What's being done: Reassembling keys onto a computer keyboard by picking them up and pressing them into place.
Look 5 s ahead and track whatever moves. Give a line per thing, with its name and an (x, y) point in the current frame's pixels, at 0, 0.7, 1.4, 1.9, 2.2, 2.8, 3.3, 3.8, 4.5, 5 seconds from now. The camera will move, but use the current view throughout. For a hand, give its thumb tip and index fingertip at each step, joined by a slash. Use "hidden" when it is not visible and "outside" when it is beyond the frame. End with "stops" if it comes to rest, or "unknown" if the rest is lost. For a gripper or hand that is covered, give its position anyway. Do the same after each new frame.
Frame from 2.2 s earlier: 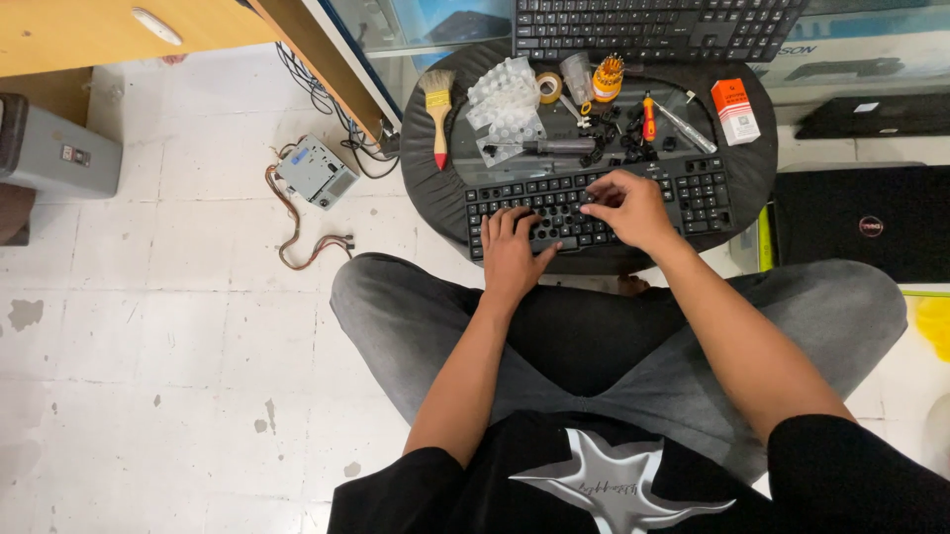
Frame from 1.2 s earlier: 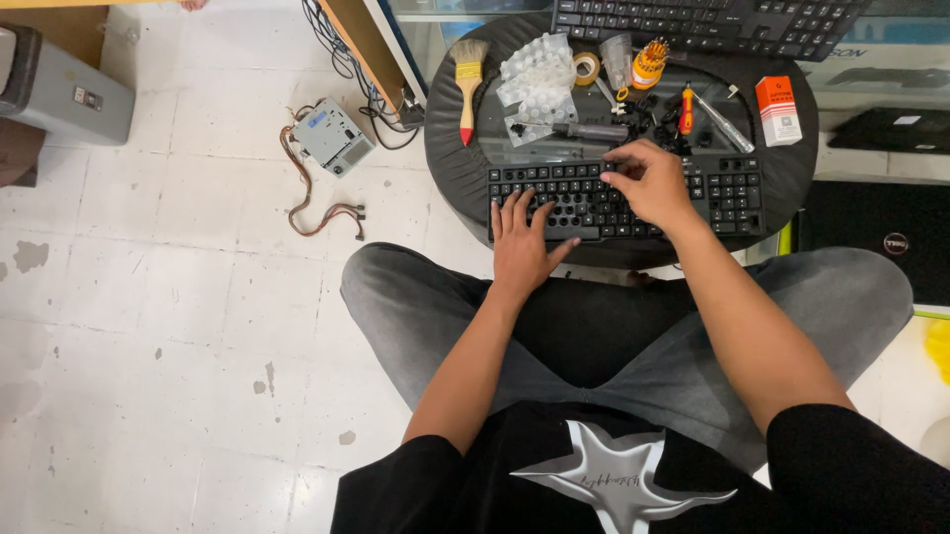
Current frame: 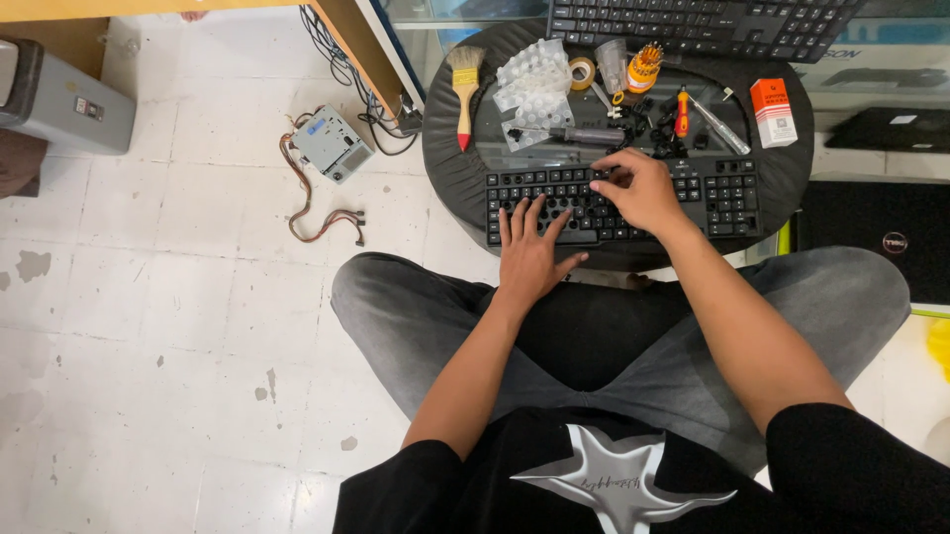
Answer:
black keycap: (597, 175) (595, 182) (582, 193) (578, 208) (568, 212) (567, 209) (565, 208) hidden hidden hidden
right hand: (597, 185)/(596, 164) (595, 191)/(592, 172) (585, 203)/(580, 187) (581, 216)/(577, 202) (574, 216)/(570, 208) (570, 209)/(567, 209) (572, 210)/(566, 207) (647, 136)/(639, 124) (650, 136)/(656, 125) (657, 156)/(661, 140)

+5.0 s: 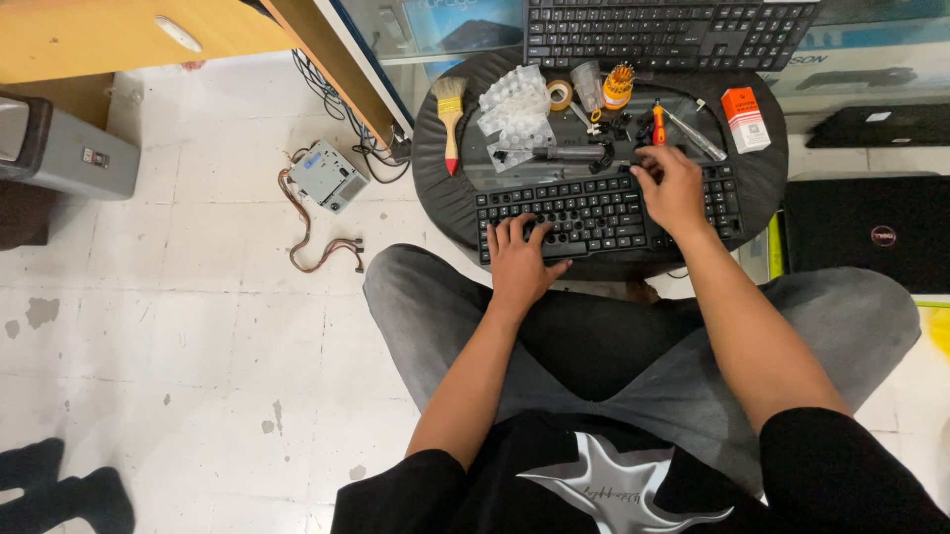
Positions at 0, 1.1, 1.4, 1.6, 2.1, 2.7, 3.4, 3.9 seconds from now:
black keycap: (637, 160) (608, 166) (613, 162) (609, 165) (608, 166) (606, 168) (599, 170) (596, 178)
right hand: (635, 168)/(638, 153) (610, 175)/(611, 157) (616, 170)/(619, 152) (610, 173)/(614, 156) (610, 174)/(613, 156) (607, 175)/(610, 159) (601, 179)/(604, 160) (595, 187)/(597, 169)

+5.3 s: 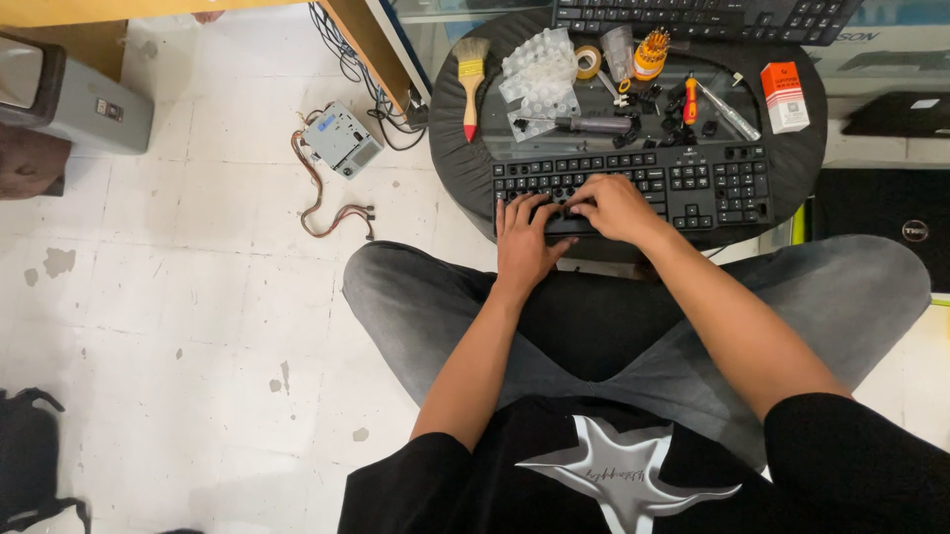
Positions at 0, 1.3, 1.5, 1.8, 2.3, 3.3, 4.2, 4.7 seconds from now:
black keycap: hidden hidden hidden hidden (626, 134) (609, 131) (625, 158) (611, 167)
right hand: (575, 208)/(570, 204) (572, 210)/(568, 206) (572, 212)/(570, 208) (570, 210)/(568, 204) (624, 142)/(629, 131) (617, 128)/(609, 118) (618, 168)/(625, 147) (610, 174)/(609, 157)

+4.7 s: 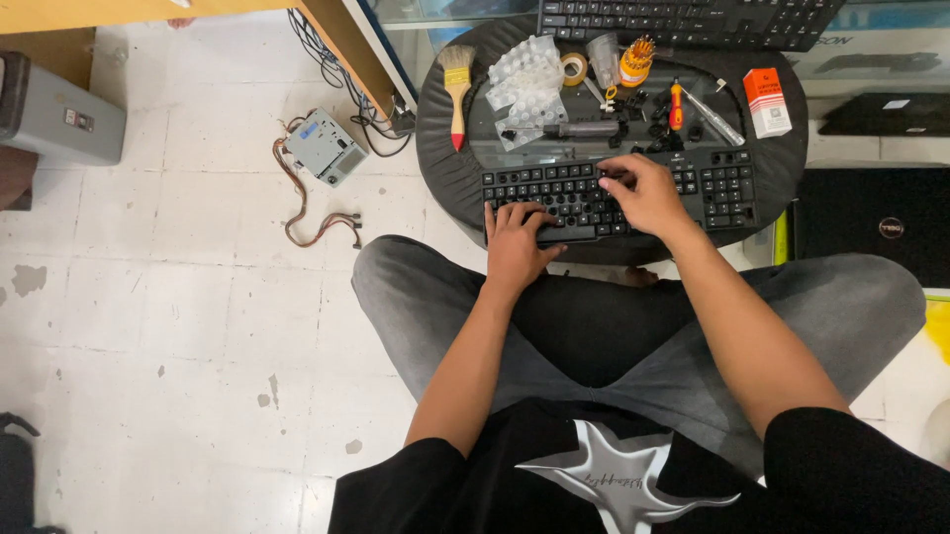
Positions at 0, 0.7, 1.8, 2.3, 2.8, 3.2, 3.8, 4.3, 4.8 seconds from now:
black keycap: (603, 174) (597, 178) (577, 195) (571, 200) (571, 197) hidden hidden hidden hidden
black keycap: hidden hidden hidden hidden hidden hidden hidden (621, 130) (595, 169)
left hand: (559, 249)/(551, 223) (560, 248)/(552, 222) (574, 252)/(563, 202) (569, 252)/(565, 202) (568, 251)/(565, 203) (569, 251)/(565, 204) (568, 252)/(566, 203) (567, 251)/(563, 201) (582, 244)/(563, 196)
right hand: (602, 181)/(601, 164) (600, 187)/(598, 171) (583, 201)/(580, 187) (575, 201)/(570, 197) (575, 199)/(575, 193) (573, 204)/(576, 202) (600, 158)/(601, 151) (615, 138)/(622, 122) (605, 173)/(600, 154)

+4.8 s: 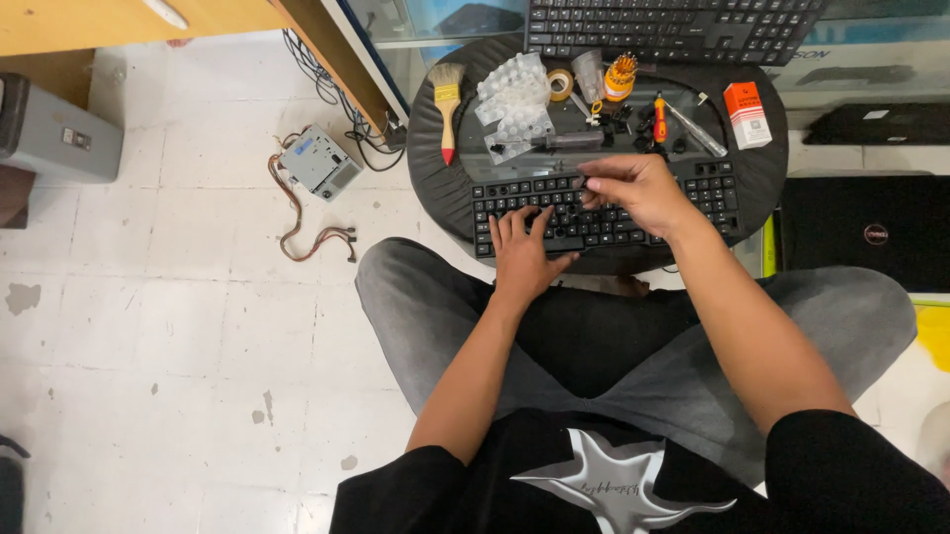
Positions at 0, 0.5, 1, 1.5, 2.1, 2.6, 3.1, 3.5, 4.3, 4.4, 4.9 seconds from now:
black keycap: (580, 181) (582, 210) (563, 215) (546, 228) (516, 221) (490, 252) (515, 213) (511, 213) (511, 233) (510, 233) hidden
left hand: (570, 254)/(550, 207) (576, 221)/(577, 202) (555, 220)/(560, 211) (535, 229)/(551, 230) (464, 259)/(457, 236) (476, 263)/(465, 232) (498, 265)/(486, 223) (497, 264)/(487, 222) (508, 234)/(460, 228) stops
right hand: (589, 185)/(585, 167) (589, 215)/(586, 203) (570, 220)/(567, 206) (553, 233)/(547, 220) (522, 219)/(516, 215) (501, 256)/(497, 247) (522, 222)/(515, 204) (520, 220)/(509, 201) (517, 236)/(512, 230) (516, 237)/(510, 231) (520, 222)/(514, 217)

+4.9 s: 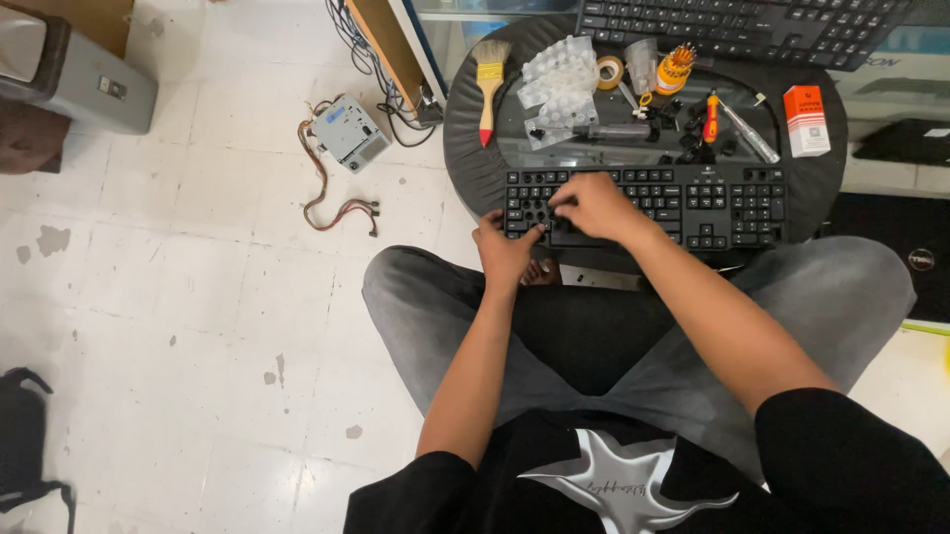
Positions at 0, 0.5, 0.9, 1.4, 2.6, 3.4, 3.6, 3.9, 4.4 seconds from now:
black keycap: hidden hidden (656, 135) (579, 200) (544, 206) (517, 212) (522, 210) (533, 203) (567, 197)
left hand: (543, 226)/(500, 213) (549, 226)/(524, 198) (550, 205)/(535, 191) (583, 218)/(569, 188) (539, 217)/(528, 196) (517, 226)/(503, 205) (521, 220)/(513, 203) (533, 217)/(529, 200) (566, 210)/(564, 194)
right hand: (558, 210)/(553, 204) (674, 153)/(683, 146) (665, 137)/(663, 129) (589, 197)/(585, 190) (550, 214)/(545, 193) (524, 220)/(517, 199) (529, 216)/(524, 198) (540, 208)/(535, 195) (572, 204)/(569, 190)

